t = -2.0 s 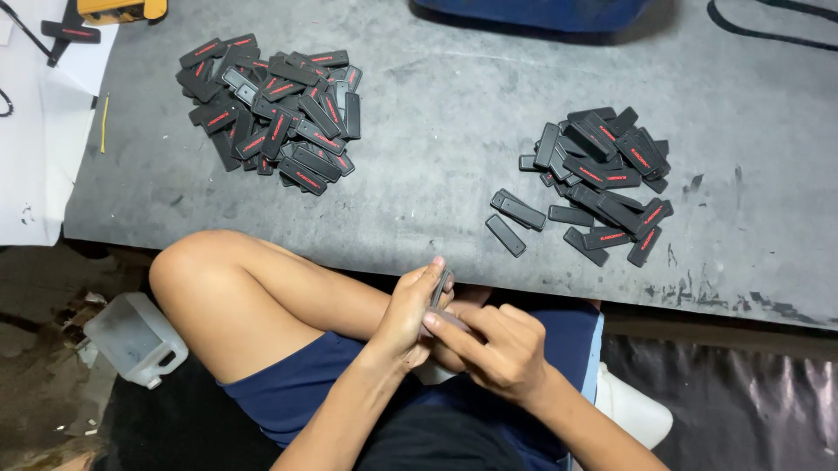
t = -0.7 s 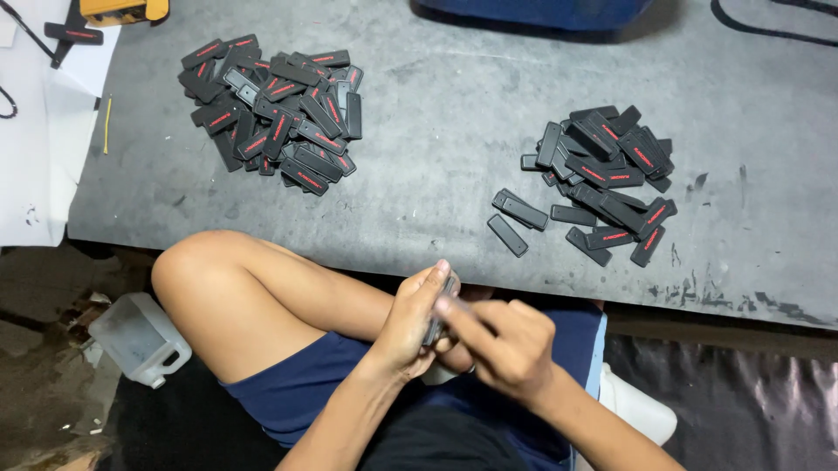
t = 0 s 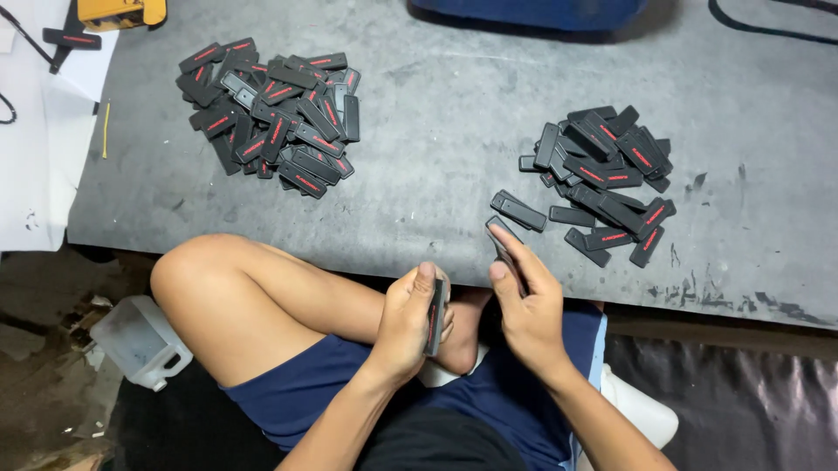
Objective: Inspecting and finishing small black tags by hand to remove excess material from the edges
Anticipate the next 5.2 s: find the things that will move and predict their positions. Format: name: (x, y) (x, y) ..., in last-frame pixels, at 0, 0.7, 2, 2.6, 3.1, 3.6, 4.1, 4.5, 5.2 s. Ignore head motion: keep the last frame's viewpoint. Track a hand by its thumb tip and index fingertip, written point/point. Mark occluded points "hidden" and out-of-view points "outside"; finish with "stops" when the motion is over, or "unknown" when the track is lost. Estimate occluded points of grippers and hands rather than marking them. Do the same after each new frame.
black tag with red lettering: (435, 317) (436, 299) (434, 315) (437, 310) (441, 308) (440, 307) (439, 337) (445, 337) (435, 303)
small piece of sandpaper: (508, 266) (473, 312) (455, 316) (460, 315) (463, 313) (510, 308) (456, 324) (459, 296) (508, 307)
left hand: (426, 258)/(446, 298) (450, 307)/(451, 296) (452, 319)/(461, 312) (456, 314)/(461, 309) (460, 315)/(467, 310) (448, 314)/(451, 319) (444, 308)/(460, 322) (441, 312)/(456, 332) (453, 316)/(442, 299)
right hand: (490, 264)/(486, 226) (470, 329)/(469, 293) (465, 327)/(453, 304) (467, 329)/(459, 304) (471, 325)/(461, 302) (492, 328)/(497, 275) (459, 334)/(455, 313) (469, 314)/(458, 287) (475, 323)/(500, 260)

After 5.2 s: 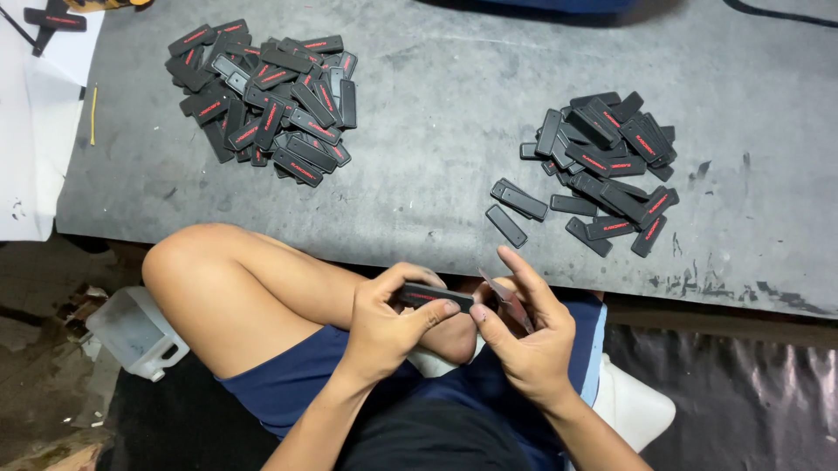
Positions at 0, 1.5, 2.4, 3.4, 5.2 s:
black tag with red lettering: (433, 297) (436, 293) (441, 298) (287, 129) (287, 129)
small piece of sandpaper: (508, 301) (446, 312) (509, 245) (512, 226) (594, 223)
left hand: (452, 311)/(441, 293) (431, 261)/(443, 296) (434, 269)/(455, 295) (423, 205)/(406, 193) (369, 189)/(402, 175)
right hand: (475, 318)/(500, 254) (452, 323)/(442, 300) (506, 257)/(498, 222) (500, 235)/(511, 209) (617, 221)/(594, 217)

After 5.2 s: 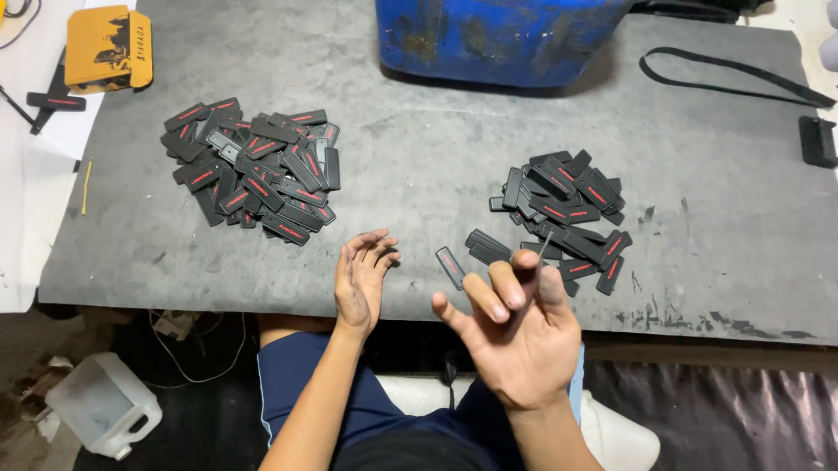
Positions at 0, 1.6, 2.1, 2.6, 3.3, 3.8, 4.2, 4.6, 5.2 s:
small piece of sandpaper: (534, 268) hidden (664, 306) (472, 287) (477, 317) (455, 322) (446, 326) (449, 330) (432, 354)
black tag with red lettering: (450, 267) (450, 267) (450, 267) (450, 270) (422, 305) (432, 331) stops
left hand: (343, 248)/(373, 234) (319, 260)/(358, 244) (321, 254)/(364, 241) (336, 253)/(391, 240) (410, 276)/(427, 292) (428, 299)/(448, 315) (437, 302)/(449, 320) stops

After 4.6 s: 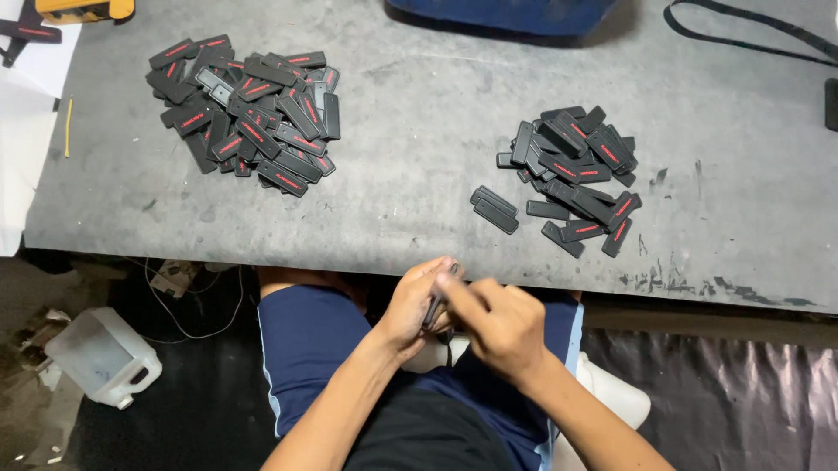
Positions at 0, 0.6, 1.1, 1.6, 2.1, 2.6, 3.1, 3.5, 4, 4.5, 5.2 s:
small piece of sandpaper: (456, 289) (436, 312) (451, 295) (447, 301) (454, 298) (453, 297) (464, 282) (443, 322) (453, 313) (502, 274) (465, 309)
black tag with red lettering: (439, 297) (440, 292) (438, 302) (440, 298) (444, 297) (444, 298) (442, 309) (445, 303) (443, 311) (442, 314) (421, 302)
left hand: (447, 260)/(452, 283) (445, 263)/(453, 286) (446, 264)/(452, 287) (448, 262)/(450, 288) (450, 264)/(457, 285) (449, 265)/(456, 288) (452, 267)/(455, 290) (452, 269)/(457, 292) (451, 271)/(458, 299) (437, 271)/(446, 284) (436, 305)/(438, 303)
right hand: (454, 307)/(438, 280) (450, 312)/(438, 288) (459, 305)/(445, 279) (462, 311)/(442, 287) (465, 305)/(448, 282) (466, 306)/(448, 280) (476, 299)/(458, 274) (463, 325)/(441, 303) (474, 319)/(447, 296) (501, 278)/(487, 252) (466, 323)/(462, 295)

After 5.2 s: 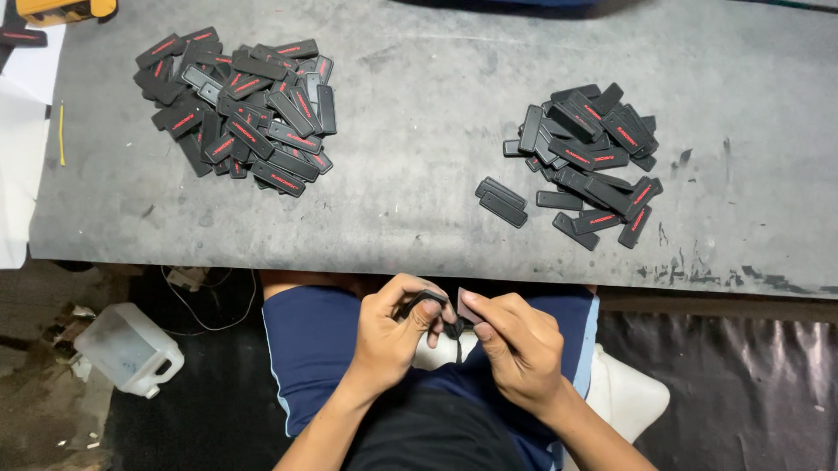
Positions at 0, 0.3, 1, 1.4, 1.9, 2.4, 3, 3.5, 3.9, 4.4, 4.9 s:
small piece of sandpaper: (469, 309) (456, 311) (454, 312) (455, 309) (456, 310) (455, 311) (438, 307) (451, 287) (435, 301) (415, 342) (494, 264)
black tag with red lettering: (424, 301) (432, 316) (431, 300) (432, 310) (434, 314) (434, 312) (419, 335) (423, 329) (421, 330) (417, 307) (423, 317)
left hand: (438, 305)/(442, 301) (455, 320)/(457, 315) (447, 309)/(454, 306) (455, 315)/(460, 309) (454, 317)/(461, 311) (453, 314)/(463, 316) (423, 296)/(438, 317) (422, 295)/(434, 313) (425, 293)/(438, 309) (419, 285)/(430, 304) (424, 293)/(438, 308)
right hand: (471, 324)/(466, 295) (463, 326)/(453, 299) (463, 329)/(452, 301) (463, 329)/(451, 300) (465, 328)/(452, 299) (462, 326)/(452, 301) (453, 315)/(440, 290) (454, 303)/(440, 275) (444, 319)/(426, 301) (428, 341)/(412, 326) (480, 277)/(478, 238)

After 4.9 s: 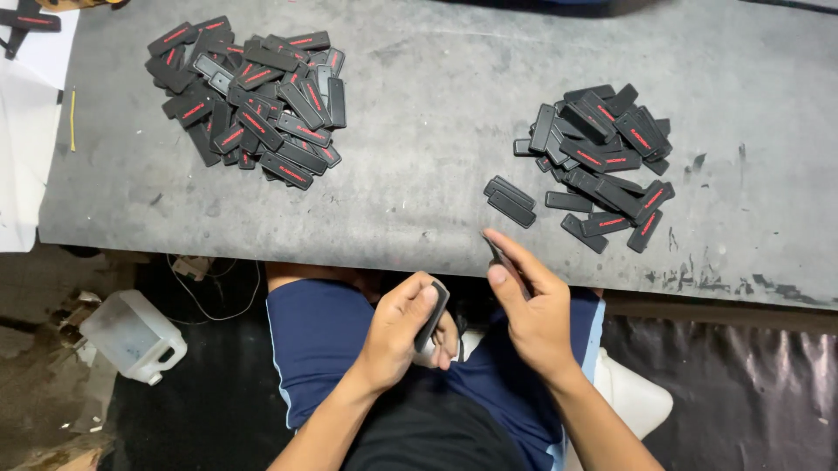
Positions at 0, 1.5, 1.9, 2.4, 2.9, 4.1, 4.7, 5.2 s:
small piece of sandpaper: (504, 264) (432, 331) (453, 287) (444, 316) (435, 349) (461, 295) (454, 311) (441, 336)
black tag with red lettering: (431, 315) (430, 310) (430, 320) (432, 321) (442, 311) (434, 325) (437, 334) (440, 315)
left hand: (432, 291)/(445, 307) (428, 277)/(436, 310) (434, 279)/(445, 311) (437, 280)/(446, 315) (441, 279)/(447, 313) (437, 283)/(452, 316) (448, 288)/(456, 322) (443, 278)/(449, 315)
right hand: (490, 277)/(488, 238) (442, 330)/(430, 313) (457, 311)/(446, 289) (455, 331)/(440, 312) (449, 342)/(435, 325) (466, 316)/(456, 293) (461, 337)/(445, 319) (449, 341)/(431, 332)

